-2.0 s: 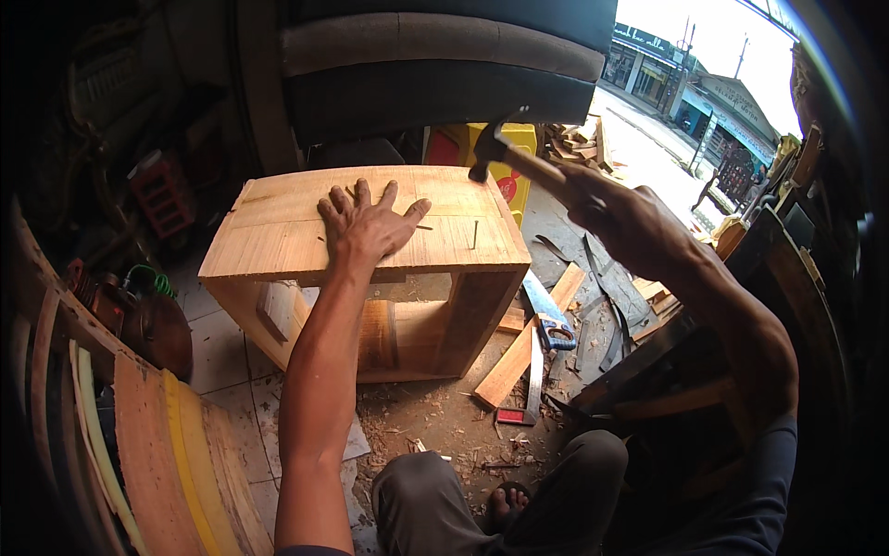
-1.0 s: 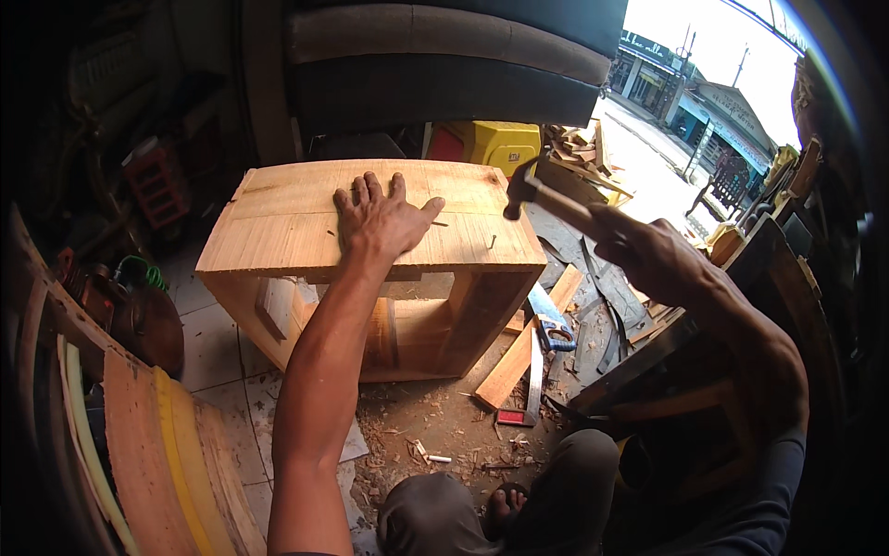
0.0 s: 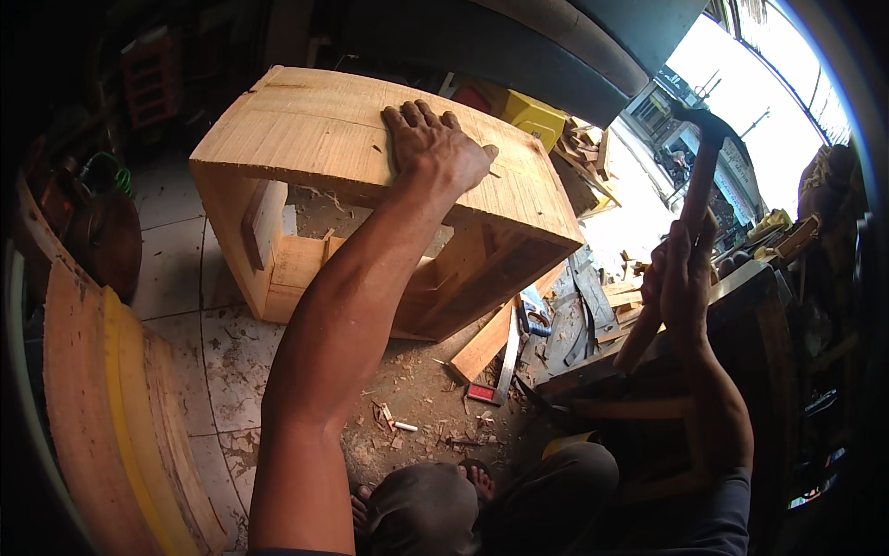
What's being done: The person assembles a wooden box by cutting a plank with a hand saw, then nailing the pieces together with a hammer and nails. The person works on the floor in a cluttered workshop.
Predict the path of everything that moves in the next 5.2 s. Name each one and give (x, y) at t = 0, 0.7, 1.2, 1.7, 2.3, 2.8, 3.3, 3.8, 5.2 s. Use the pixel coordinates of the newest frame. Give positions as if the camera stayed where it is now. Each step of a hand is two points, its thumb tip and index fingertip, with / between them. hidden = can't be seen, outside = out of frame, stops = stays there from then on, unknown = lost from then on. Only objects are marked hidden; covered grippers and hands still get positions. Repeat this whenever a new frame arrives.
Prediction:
claw hammer with wooden handle: (696, 202) (689, 318) (661, 312) (649, 309) (654, 314) (638, 288) (658, 224) (666, 209) (631, 262)
open wooden box frame: (382, 202) (427, 209) (415, 204) (416, 201) (416, 201) (416, 201) (416, 201) (394, 203) (415, 210)
steel nail: (493, 174) (493, 174) (493, 174) (470, 154) (597, 220) (589, 221) (618, 228) (638, 232) (638, 232)
left hand: (502, 148)/(453, 111) (544, 273)/(514, 258) (528, 249)/(512, 236) (471, 169)/(465, 151) (569, 207)/(554, 204) (540, 210)/(535, 204) (546, 216)/(541, 210) (496, 158)/(484, 140) (441, 119)/(410, 103)
right hand: (665, 238)/(664, 214) (676, 347)/(667, 330) (647, 347)/(640, 332) (638, 351)/(633, 327) (641, 352)/(635, 330) (632, 327)/(642, 297) (649, 279)/(664, 241) (690, 270)/(694, 242) (644, 285)/(649, 278)

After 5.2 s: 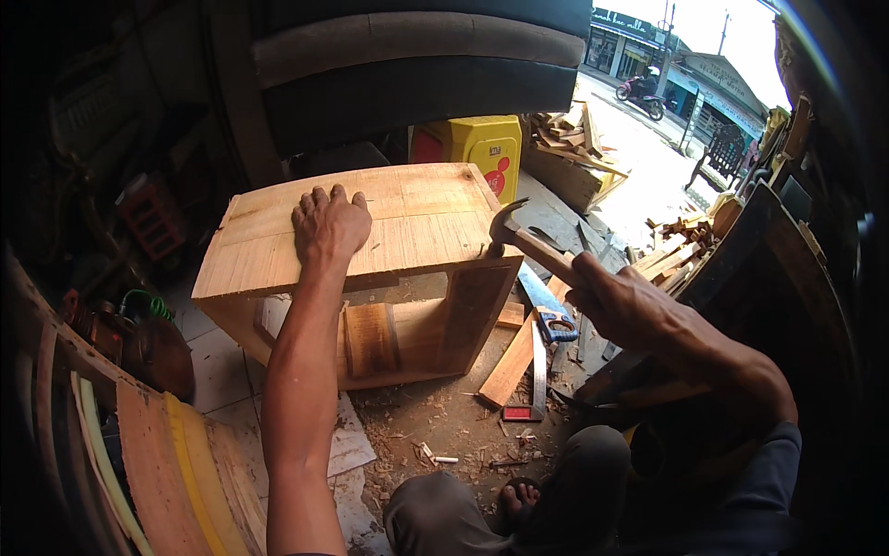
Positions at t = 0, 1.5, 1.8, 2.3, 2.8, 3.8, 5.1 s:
claw hammer with wooden handle: (547, 259) (521, 301) (529, 276) (591, 344) (577, 367) (585, 372) (553, 398)
open wooden box frame: (365, 275) (358, 278) (349, 276) (358, 273) (356, 279) (387, 313) (387, 334)
left hand: (349, 194)/(326, 187) (345, 192)/(331, 192) (342, 184)/(327, 183) (407, 331)/(398, 331) (444, 334)/(434, 325) (385, 323)/(356, 351) (371, 334)/(345, 366)
right hand: (569, 277)/(576, 265) (550, 310)/(570, 299) (557, 289)/(575, 282) (563, 362)/(560, 369) (557, 401)/(557, 407) (563, 410)/(567, 398) (552, 423)/(558, 419)

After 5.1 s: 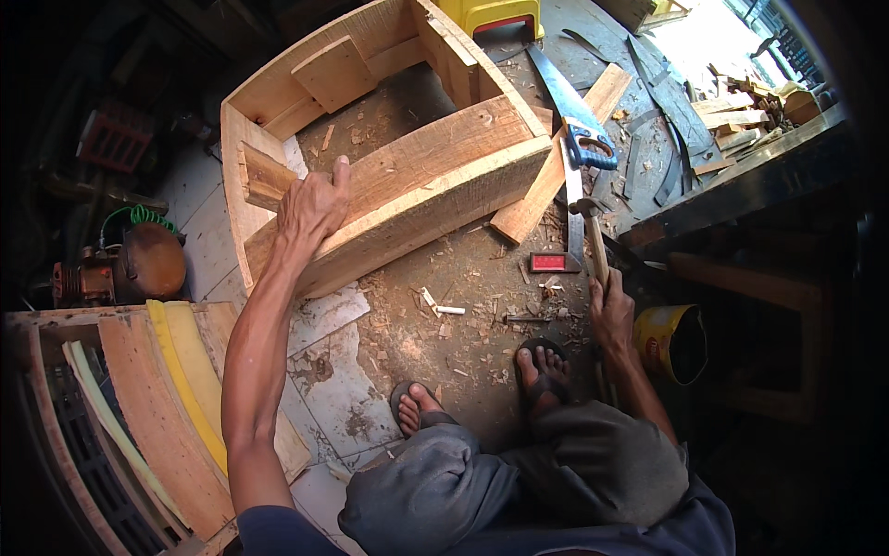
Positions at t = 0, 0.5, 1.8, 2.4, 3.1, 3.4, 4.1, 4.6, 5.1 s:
claw hammer with wooden handle: (599, 254) (584, 264) (584, 264) (584, 264) (584, 264) (584, 264) (576, 295) (581, 289) (568, 212)
open wooden box frame: (375, 153) (373, 164) (293, 140) (236, 123) (215, 140) (214, 135) (170, 165) stops
steel nail: hidden hidden hidden hidden hidden hidden (459, 276) (400, 270) (172, 251)
left hand: (347, 157)/(326, 202) (294, 226)/(285, 254) (270, 166)/(255, 102) (197, 291)/(194, 234) (204, 287)/(196, 231) (203, 288)/(198, 228) (463, 286)/(455, 272) (468, 275)/(462, 270) (186, 270)/(157, 236)
right hand: (595, 278)/(603, 274) (541, 198)/(565, 169) (372, 247)/(374, 215) (264, 303)/(230, 248) (262, 308)/(225, 236) (261, 312)/(214, 227) (573, 309)/(587, 290) (577, 312)/(583, 301) (572, 251)/(573, 234)

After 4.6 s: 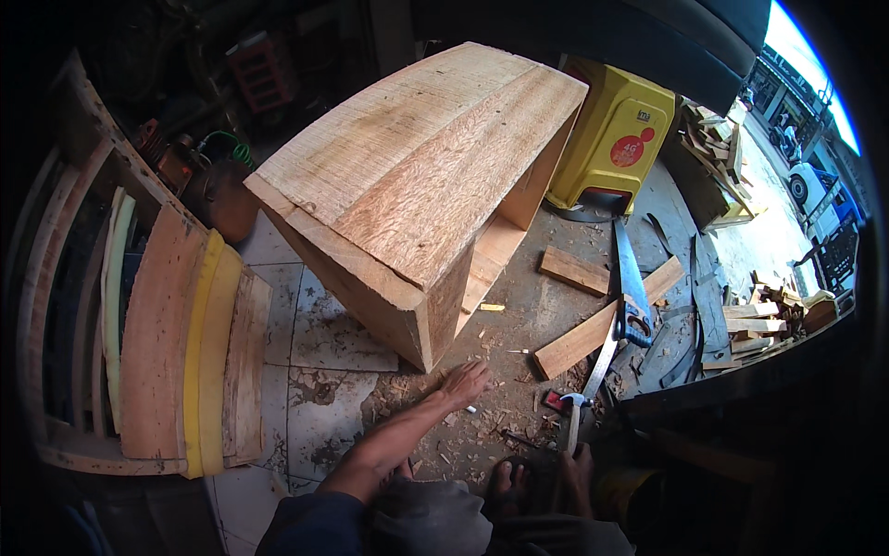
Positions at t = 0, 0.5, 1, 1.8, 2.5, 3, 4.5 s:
claw hammer with wooden handle: (572, 436) (601, 368) (633, 234) (653, 205) (606, 212) (604, 118) (588, 283)
open wooden box frame: (421, 202) (421, 202) (421, 202) (421, 202) (421, 202) (421, 202) (451, 185)
steel nail: (477, 351) (433, 243) (463, 204) (424, 171) (463, 187) (463, 186) hidden
left hand: (490, 385)/(488, 378) (444, 265)/(427, 224) (469, 212)/(457, 200) (435, 161)/(425, 152) (477, 192)/(463, 190) (474, 204)/(452, 202) (389, 154)/(369, 134)
right hand: (562, 453)/(571, 447) (593, 397)/(597, 385) (649, 313)/(654, 221) (685, 293)/(677, 202) (649, 289)/(639, 212) (635, 223)/(620, 166) (583, 341)/(610, 322)

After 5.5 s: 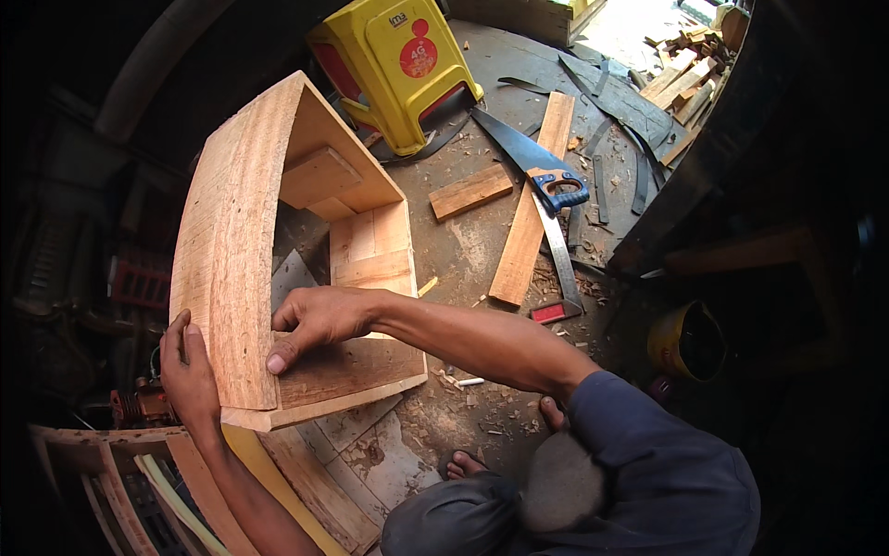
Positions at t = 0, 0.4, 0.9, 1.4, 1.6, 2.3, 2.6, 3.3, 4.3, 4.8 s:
claw hammer with wooden handle: (489, 343) (503, 355) (503, 355) (503, 355) (503, 355) (503, 355) (503, 355) (515, 351) (211, 366) hidden
open wooden box frame: (289, 257) (306, 264) (300, 271) (299, 278) (299, 274) (315, 271) (289, 266) (289, 266) (289, 266) (287, 283)
steel nail: hidden hidden hidden hidden hidden hidden (498, 391) (212, 367) (218, 391) (225, 404)
left hand: (187, 329)/(183, 315) (180, 326)/(177, 313) (171, 331)/(174, 320) (164, 332)/(166, 321) (167, 329)/(170, 318) (253, 409)/(241, 377) (521, 426)/(504, 373) (238, 341)/(248, 347) (268, 353)/(258, 345) (194, 355)/(227, 346)
right hand: (274, 373)/(286, 365) (333, 358)/(333, 329) (663, 341)/(662, 335) (687, 338)/(687, 335) (681, 334)/(681, 333) (677, 325)/(678, 320) (527, 396)/(528, 367) (543, 367)/(539, 342) (383, 327)/(258, 248) (199, 184)/(258, 24)

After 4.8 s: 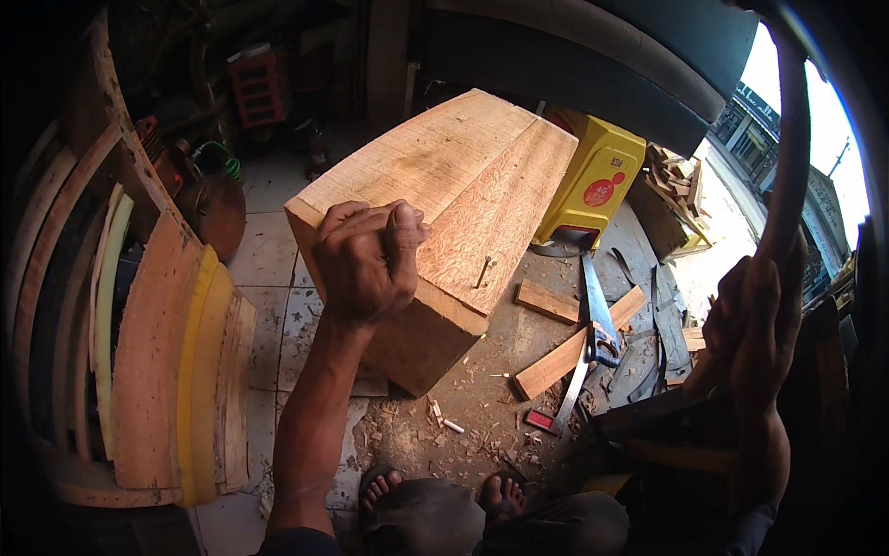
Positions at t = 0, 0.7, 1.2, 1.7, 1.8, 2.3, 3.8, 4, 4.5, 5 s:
claw hammer with wooden handle: (789, 195) (823, 239) (629, 293) (564, 455) (557, 480) (586, 465) (586, 465) (586, 465) (568, 462) (591, 447)
open wooden box frame: (433, 234) (453, 232) (438, 227) (472, 235) (465, 259) (441, 260) (478, 235) stops
steel nail: hidden hidden hidden hidden hidden hidden (498, 422) (488, 412) (425, 274) (417, 225)
left hand: (434, 206)/(436, 231) (411, 209)/(435, 241) (415, 213)/(434, 244) (516, 300)/(499, 281) (515, 295)/(503, 275) (379, 226)/(387, 223) (477, 422)/(475, 412) (486, 413)/(489, 403) (451, 285)/(444, 264) (430, 215)/(426, 218)
right hand: (764, 286)/(754, 235) (713, 344)/(718, 313) (633, 394)/(653, 356) (558, 472)/(559, 477) (549, 493)/(547, 499) (505, 368)/(504, 330) (495, 422)/(501, 416) (487, 418)/(494, 407) (546, 467)/(563, 455) (572, 452)/(571, 437)

